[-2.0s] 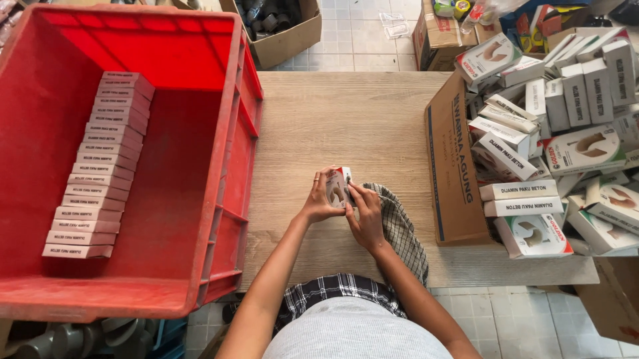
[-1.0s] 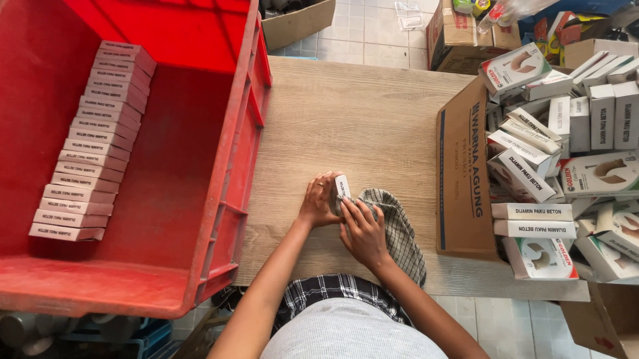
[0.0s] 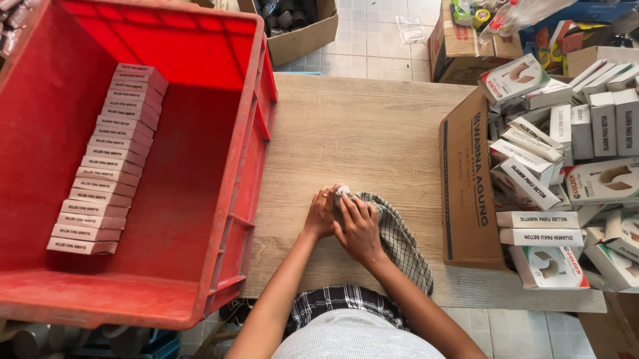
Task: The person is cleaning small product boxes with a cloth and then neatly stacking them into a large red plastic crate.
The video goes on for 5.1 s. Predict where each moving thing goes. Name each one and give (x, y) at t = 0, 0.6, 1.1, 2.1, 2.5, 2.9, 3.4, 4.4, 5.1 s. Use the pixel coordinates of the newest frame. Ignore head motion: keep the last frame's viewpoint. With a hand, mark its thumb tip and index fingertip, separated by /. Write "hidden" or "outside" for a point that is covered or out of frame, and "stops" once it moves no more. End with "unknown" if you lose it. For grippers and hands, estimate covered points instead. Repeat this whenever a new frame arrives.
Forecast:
small white product box: (342, 194) (344, 196) (344, 197) (340, 194) (345, 197) (338, 205) (338, 204) (334, 217) (342, 217)
left hand: (343, 222)/(339, 185) (344, 222)/(339, 185) (345, 225)/(338, 185) (343, 224)/(338, 184) (352, 234)/(350, 187) (330, 231)/(326, 193) (329, 232)/(325, 194) (337, 236)/(324, 194) (336, 241)/(329, 197)
right hand: (334, 222)/(339, 199) (338, 226)/(340, 205) (336, 232)/(339, 208) (332, 224)/(337, 199) (333, 230)/(343, 199) (328, 260)/(327, 228) (320, 251)/(327, 221) (327, 205)/(329, 190) (340, 200)/(346, 185)

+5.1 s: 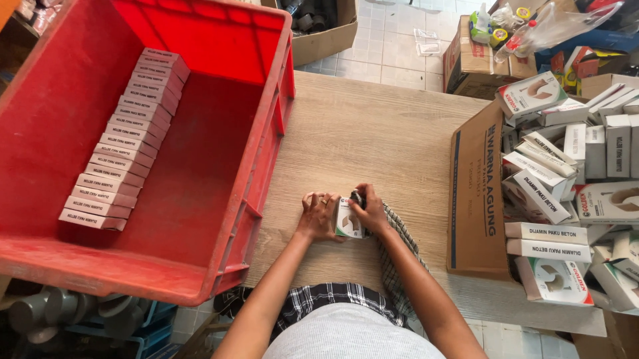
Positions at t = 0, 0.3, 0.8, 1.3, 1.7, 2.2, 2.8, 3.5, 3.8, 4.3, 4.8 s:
small white product box: (349, 218) (349, 220) (350, 221) (343, 207) (345, 210) (344, 208) (346, 213) (343, 208) (340, 210) (341, 214) (340, 216)
checkered cloth: (401, 244) (399, 246) (395, 260) (405, 259) (404, 253) (405, 246) (407, 252) (402, 262) (404, 257) (404, 264) (402, 256)
left hand: (341, 242)/(338, 198) (341, 242)/(339, 198) (341, 241)/(340, 198) (343, 231)/(329, 190) (342, 234)/(336, 193) (347, 230)/(330, 195) (334, 230)/(341, 193) (339, 225)/(330, 189) (336, 229)/(336, 195) stops
right hand: (349, 201)/(357, 188) (348, 199)/(352, 182) (350, 194)/(348, 183) (362, 228)/(369, 206) (361, 209)/(369, 190) (356, 204)/(367, 186) (365, 210)/(368, 189) (362, 230)/(368, 210) (370, 214)/(372, 195) (359, 225)/(369, 205) (343, 243)/(354, 216)

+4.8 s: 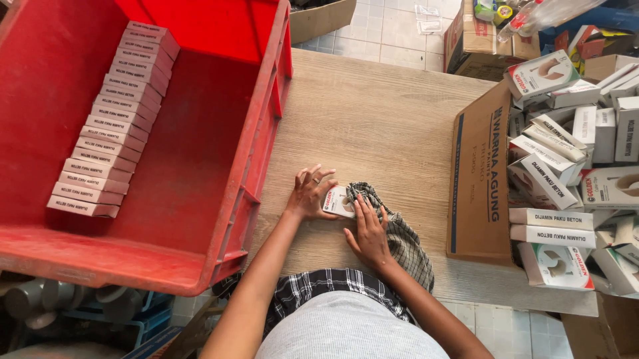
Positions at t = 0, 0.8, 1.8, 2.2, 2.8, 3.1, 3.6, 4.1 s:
small white product box: (339, 201) (335, 198) (342, 198) (340, 185) (346, 199) (347, 196) (346, 193) (344, 189)
checkered cloth: (403, 241) (399, 231) (393, 245) (413, 241) (408, 231) (412, 229) (411, 226) (415, 249)
left hand: (336, 219)/(337, 183) (333, 216)/(334, 185) (334, 214)/(326, 185) (335, 203)/(319, 176) (350, 225)/(344, 179) (350, 221)/(345, 176) (352, 215)/(340, 167) (355, 210)/(336, 166)
right hand: (344, 229)/(355, 202) (337, 223)/(336, 219) (348, 179)/(342, 185) (379, 191)/(374, 182) (363, 176)/(351, 169) (368, 185)/(359, 174) (371, 187)/(367, 171) (367, 215)/(365, 196)

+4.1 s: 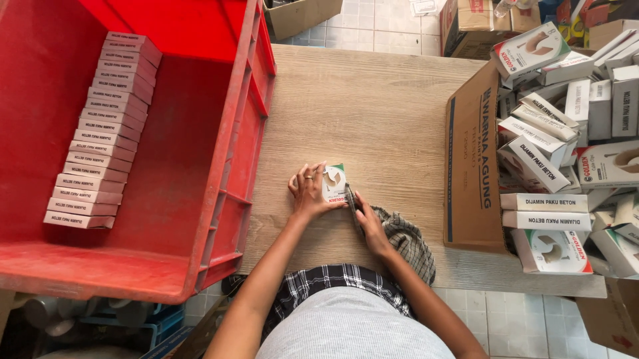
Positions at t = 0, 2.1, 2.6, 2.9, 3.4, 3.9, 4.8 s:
small white product box: (333, 185) (157, 216) outside (41, 215) (94, 222) (70, 223) (48, 224)
left hand: (346, 206)/(324, 162) (228, 226)/(190, 176) outside (51, 200)/(37, 202) (65, 219)/(63, 215) (41, 225)/(48, 223) (41, 216)/(52, 213)

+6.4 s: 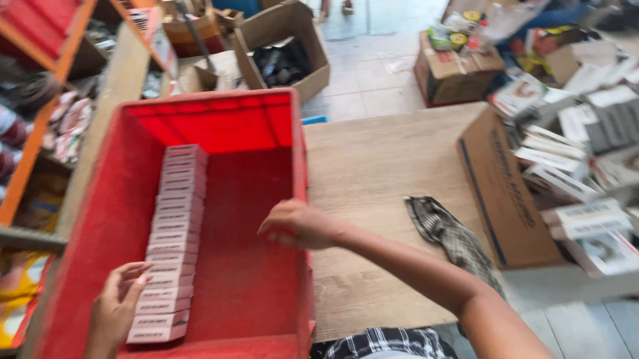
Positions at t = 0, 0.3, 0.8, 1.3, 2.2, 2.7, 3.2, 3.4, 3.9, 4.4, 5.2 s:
checkered cloth: (451, 237) (451, 237) (451, 237) (451, 237) (451, 237) (451, 237) (451, 237) (451, 237) (451, 237) (479, 238) (469, 256)
small white product box: hidden hidden hidden hidden outside outside (471, 152) (410, 196) (393, 227) (389, 226) (392, 221)
left hand: (143, 278)/(143, 265) (264, 210)/(266, 192) (536, 169)/(545, 161) (588, 98)/(597, 79) outside outside (463, 151)/(456, 130) (404, 176)/(407, 172) (390, 206)/(390, 205) (391, 249)/(379, 202) (387, 247)/(381, 209)
right hand: (271, 236)/(262, 234) (398, 165)/(397, 163) (522, 94)/(510, 92) outside/(623, 79) outside outside (474, 214)/(490, 180) (417, 244)/(416, 218) (404, 244)/(402, 244) (419, 212)/(418, 197) (388, 242)/(383, 225)

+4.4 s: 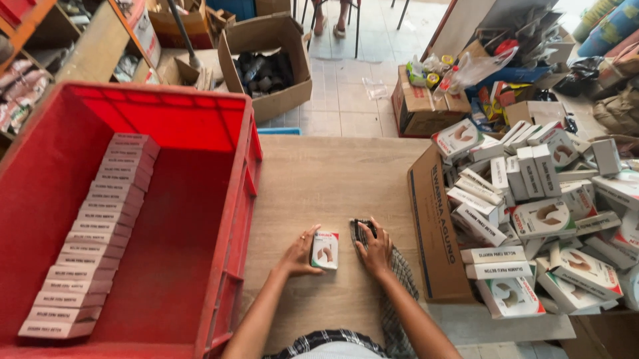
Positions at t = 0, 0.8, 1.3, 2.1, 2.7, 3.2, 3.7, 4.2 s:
checkered cloth: (397, 274) (382, 293) (381, 299) (379, 300) (381, 300) (381, 299) (378, 297) (382, 300)
right hand: (358, 240)/(359, 225) (321, 266)/(317, 248) (324, 267)/(326, 245) (320, 278)/(319, 247) (318, 264)/(322, 243) (322, 258)/(324, 243) (318, 275)/(322, 251) (321, 272)/(323, 257)

